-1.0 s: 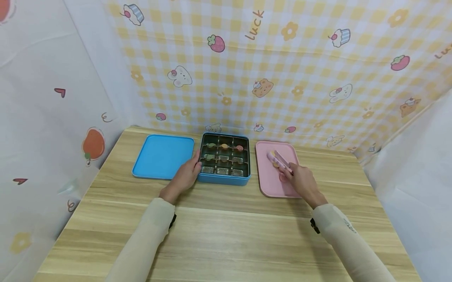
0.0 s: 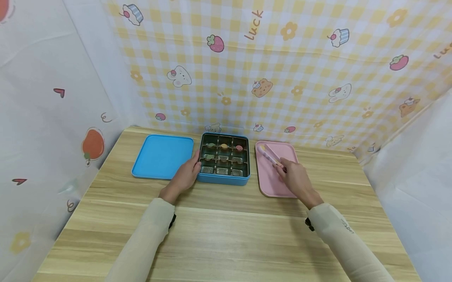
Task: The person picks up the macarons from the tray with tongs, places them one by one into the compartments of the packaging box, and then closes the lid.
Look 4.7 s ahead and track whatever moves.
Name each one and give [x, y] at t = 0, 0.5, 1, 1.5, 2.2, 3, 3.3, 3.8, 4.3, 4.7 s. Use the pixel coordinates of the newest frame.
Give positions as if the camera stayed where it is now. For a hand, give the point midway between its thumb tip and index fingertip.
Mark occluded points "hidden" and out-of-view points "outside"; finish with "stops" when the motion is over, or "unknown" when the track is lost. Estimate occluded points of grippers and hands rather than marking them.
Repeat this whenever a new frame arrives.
pink tongs: [270, 157] [265, 155] [257, 155] [247, 156] [237, 159] [236, 160] [237, 160] [237, 161] [244, 159] [254, 157]
yellow macaron: [262, 148] [256, 147] [247, 146] [236, 148] [227, 153] [226, 154] [226, 155] [225, 157] stops
right hand: [276, 169] [271, 168] [263, 167] [253, 169] [243, 171] [242, 171] [243, 172] [243, 171] [250, 171] [259, 169]

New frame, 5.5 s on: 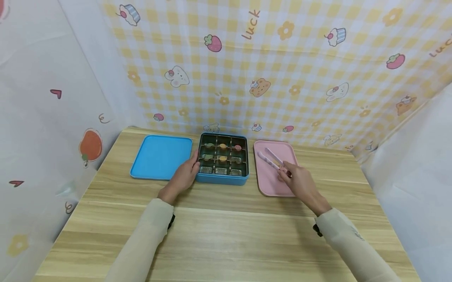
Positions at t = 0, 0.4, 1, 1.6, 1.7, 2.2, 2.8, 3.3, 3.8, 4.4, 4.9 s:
pink tongs: [273, 161] [282, 166] [286, 169] [283, 167] [282, 166] [274, 162] [266, 158] [262, 156] [253, 160] stops
yellow macaron: [275, 163] [275, 163] [276, 162] [275, 159] [273, 159] [265, 154] [258, 151] [253, 148] [243, 153] [240, 155] [240, 156]
right hand: [279, 173] [289, 175] [293, 178] [289, 175] [287, 175] [279, 174] [274, 171] [267, 165] [258, 168] stops

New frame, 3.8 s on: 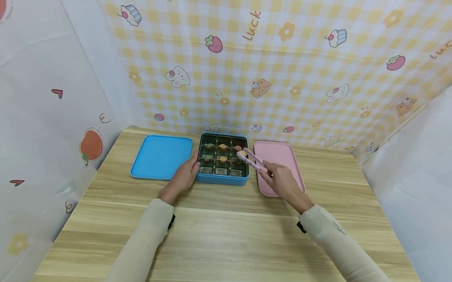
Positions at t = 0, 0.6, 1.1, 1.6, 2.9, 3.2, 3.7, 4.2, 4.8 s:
pink tongs: [253, 161] [249, 161] [249, 161] [251, 161] [271, 162] [282, 168] [291, 175] stops
right hand: [258, 169] [256, 173] [255, 171] [256, 170] [277, 173] [288, 176] [298, 184] stops

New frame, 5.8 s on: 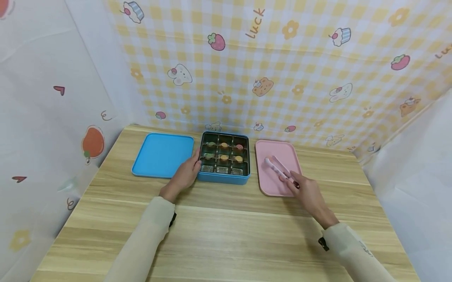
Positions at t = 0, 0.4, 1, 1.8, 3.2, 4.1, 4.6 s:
pink tongs: [280, 168] [275, 167] [267, 163] [254, 160] [236, 166] [227, 168] [223, 169]
pink macaron: [270, 160] [267, 158] [258, 154] [243, 150] [224, 159] [215, 161] [211, 164]
right hand: [286, 180] [282, 176] [273, 176] [260, 171] [242, 176] [234, 174] [229, 177]

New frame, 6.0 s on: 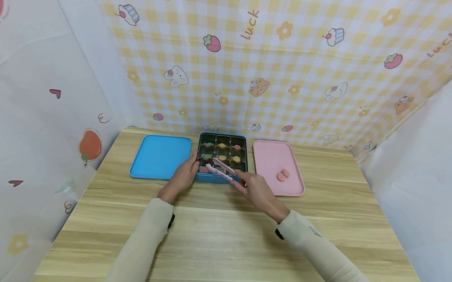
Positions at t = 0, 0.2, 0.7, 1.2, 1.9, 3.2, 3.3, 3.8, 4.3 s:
pink tongs: [223, 170] [229, 167] [255, 165] [273, 167] [293, 175] [297, 179] [296, 178] [289, 175] [279, 171]
pink macaron: [285, 173] [285, 173] [285, 173] [285, 173] [285, 173] [287, 170] [287, 170] [280, 166] [270, 163]
right hand: [230, 177] [235, 176] [260, 176] [278, 178] [300, 185] [305, 186] [304, 185] [297, 184] [288, 180]

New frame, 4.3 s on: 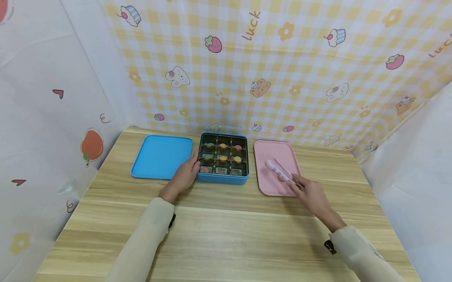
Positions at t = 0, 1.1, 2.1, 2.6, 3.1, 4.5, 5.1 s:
pink tongs: [280, 171] [259, 166] [244, 166] [239, 169] [235, 171] stops
pink macaron: [271, 163] [249, 159] [234, 161] [229, 164] [225, 166] [224, 167] [221, 170]
right hand: [289, 180] [266, 175] [251, 177] [247, 177] [243, 180] stops

